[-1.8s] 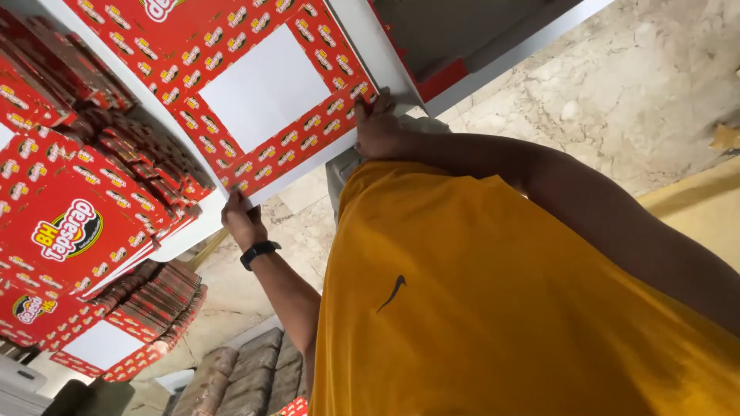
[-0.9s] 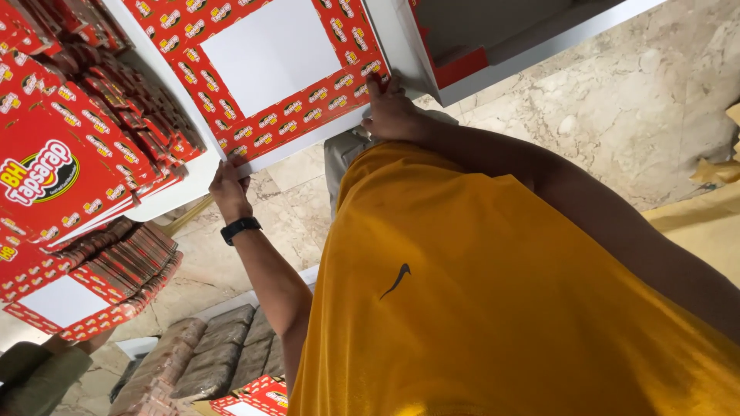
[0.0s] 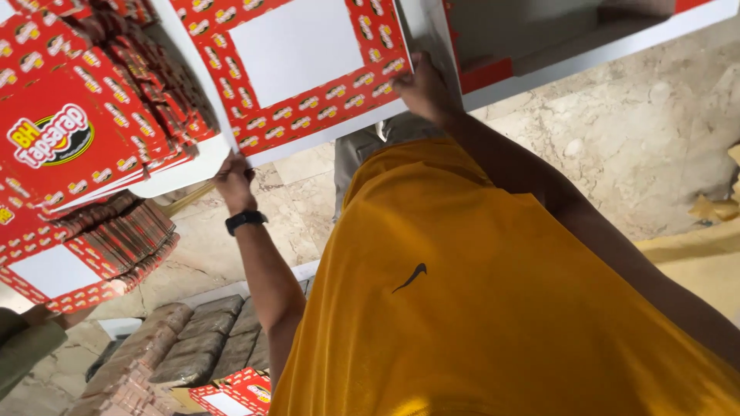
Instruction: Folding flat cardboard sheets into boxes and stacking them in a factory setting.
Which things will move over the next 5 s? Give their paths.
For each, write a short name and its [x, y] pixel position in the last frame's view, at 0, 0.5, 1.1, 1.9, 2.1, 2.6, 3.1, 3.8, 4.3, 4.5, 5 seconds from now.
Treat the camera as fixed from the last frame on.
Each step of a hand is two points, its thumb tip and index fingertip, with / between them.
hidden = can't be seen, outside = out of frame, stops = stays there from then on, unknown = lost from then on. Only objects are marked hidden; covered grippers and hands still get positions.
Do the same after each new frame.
bunch of red printed cardboard sheets: [295, 49] [290, 62] [315, 97] [305, 124] [306, 130] [307, 131] [298, 107] [284, 88] [277, 84] [274, 75] [266, 44]
left hand: [241, 155]/[239, 160] [236, 160]/[228, 152] [280, 178]/[249, 165] [301, 148]/[307, 149] [301, 147]/[306, 152] [301, 146]/[316, 162] [297, 149]/[306, 151] [366, 122]/[368, 69] [358, 121]/[361, 64] [369, 127]/[359, 60] [377, 106]/[357, 57]
right hand: [390, 81]/[404, 59] [373, 88]/[377, 82] [400, 127]/[386, 92] [330, 126]/[291, 95] [321, 145]/[298, 106] [325, 145]/[306, 111] [315, 125]/[276, 88] [401, 123]/[395, 130] [398, 121]/[391, 131] [383, 116]/[384, 125] [363, 119]/[369, 120]

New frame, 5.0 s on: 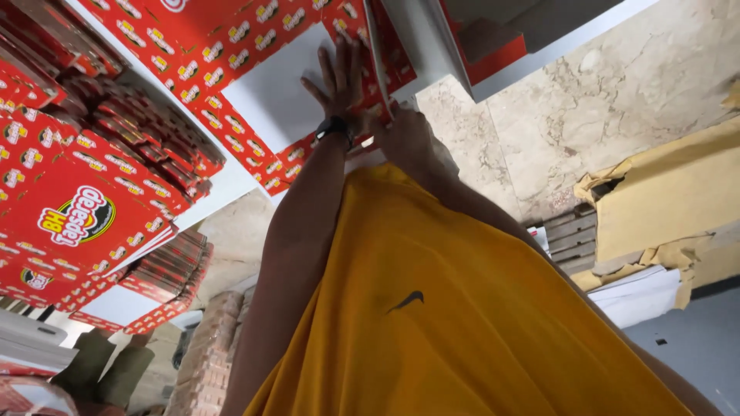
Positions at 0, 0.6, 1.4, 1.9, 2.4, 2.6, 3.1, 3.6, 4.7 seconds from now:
bunch of red printed cardboard sheets: [254, 55] [251, 58] [278, 73] [303, 101] [297, 79] [296, 78] [303, 83] [311, 93] [305, 74]
left hand: [387, 90]/[355, 42] [361, 78]/[362, 43] [254, 159]/[242, 161] [260, 162]/[258, 160] [262, 155]/[261, 155] [259, 153]/[258, 159] [272, 180]/[277, 184] [307, 182]/[311, 180] [288, 167]/[290, 181]
right hand: [376, 114]/[382, 111] [377, 114]/[398, 132] [401, 115]/[426, 93] [266, 176]/[291, 176] [255, 164]/[279, 165] [266, 164]/[279, 168] [260, 164]/[279, 166] [298, 175]/[306, 141] [301, 158]/[305, 144]

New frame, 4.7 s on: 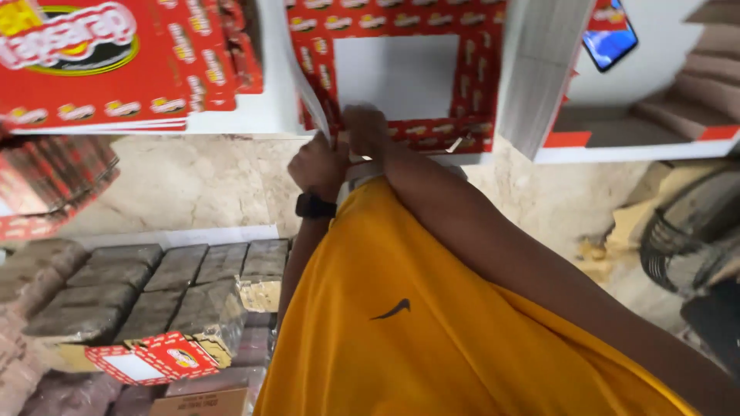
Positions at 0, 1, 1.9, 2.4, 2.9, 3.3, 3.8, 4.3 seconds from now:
bunch of red printed cardboard sheets: [399, 60] [388, 60] [352, 62] [372, 6] [359, 39] [371, 2] [383, 22] [391, 43]
left hand: [340, 130]/[325, 144] [296, 124]/[319, 129] [243, 162]/[261, 158] [331, 203]/[323, 141] [283, 143]/[288, 135] [298, 125]/[293, 131] [304, 124]/[303, 137] [311, 124]/[311, 140]
right hand: [335, 129]/[343, 119] [394, 186]/[390, 143] outside unknown

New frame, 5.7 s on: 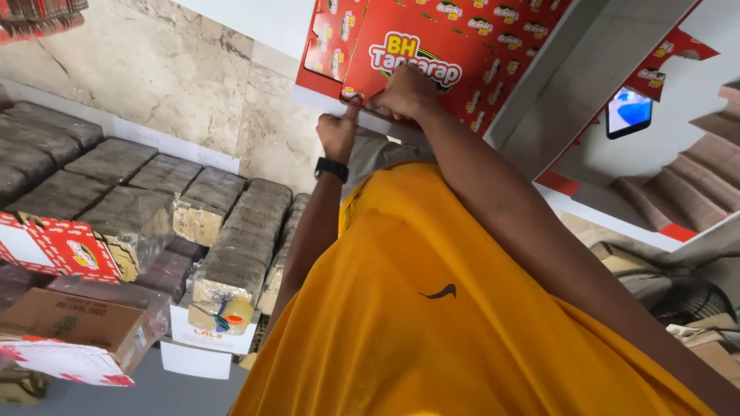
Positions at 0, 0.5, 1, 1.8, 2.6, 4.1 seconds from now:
bunch of red printed cardboard sheets: [428, 49] [410, 37] [421, 36] [397, 36] outside outside
left hand: [359, 99]/[354, 127] [327, 82]/[332, 106] [323, 102]/[317, 128] [301, 61]/[288, 12] [411, 98]/[484, 59] [416, 132]/[472, 57]
right hand: [367, 104]/[385, 114] [346, 89]/[362, 86] [335, 93]/[372, 81] [453, 156]/[447, 164] [464, 157]/[443, 147] [467, 133]/[453, 142]

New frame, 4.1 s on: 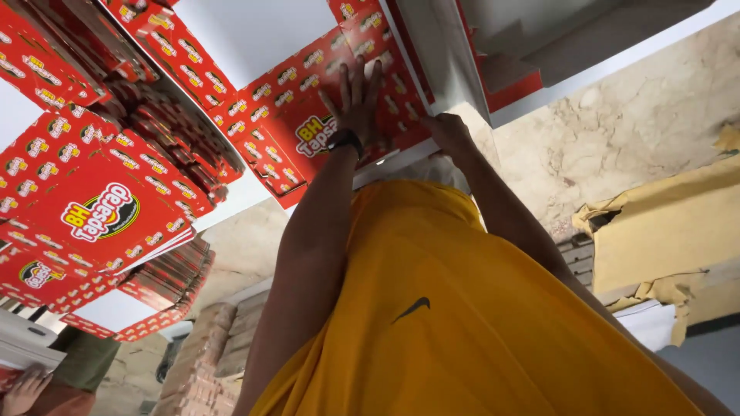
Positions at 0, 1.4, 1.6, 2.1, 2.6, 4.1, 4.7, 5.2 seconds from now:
bunch of red printed cardboard sheets: [289, 72] [304, 77] [307, 88] [305, 97] [310, 100] [312, 90] [308, 95] [289, 87]
left hand: [397, 146]/[375, 65] [390, 102]/[374, 56] [411, 129]/[372, 56] [405, 117]/[342, 55] [379, 107]/[348, 49] [411, 116]/[351, 52] [406, 114]/[349, 51] [366, 61]/[346, 47]
right hand: [420, 118]/[423, 130] [406, 109]/[423, 98] [385, 40]/[406, 31] [383, 78]/[399, 76] [387, 69]/[399, 70] [395, 67]/[399, 75] [386, 73]/[390, 81] [362, 71]/[373, 49]

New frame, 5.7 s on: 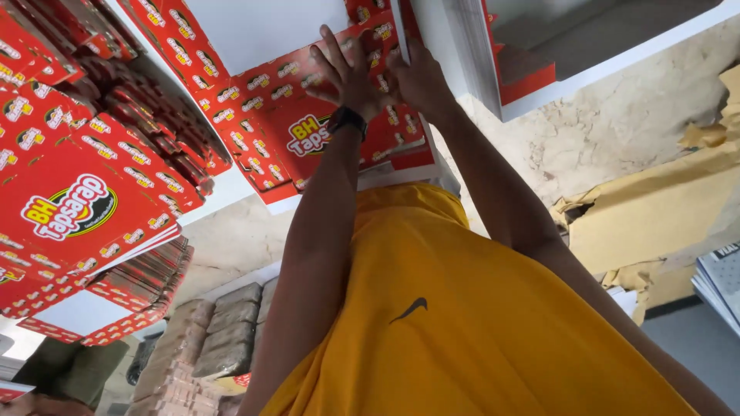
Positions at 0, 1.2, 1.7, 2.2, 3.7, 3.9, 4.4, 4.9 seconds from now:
bunch of red printed cardboard sheets: [289, 69] [325, 89] [319, 93] [340, 100] [326, 71] [328, 70] [334, 67] [334, 72]
left hand: [401, 92]/[354, 32] [252, 106]/[210, 108] [261, 119]/[252, 144] [272, 121]/[257, 128] [238, 100]/[245, 114] [244, 103]/[248, 121] [259, 100]/[262, 125] [252, 104]/[257, 124]
right hand: [389, 51]/[395, 53] [428, 62]/[431, 23] [236, 96]/[264, 122] [244, 99]/[255, 107] [266, 137]/[279, 122] [255, 113]/[278, 121] [265, 100]/[284, 121] [271, 107]/[283, 123]

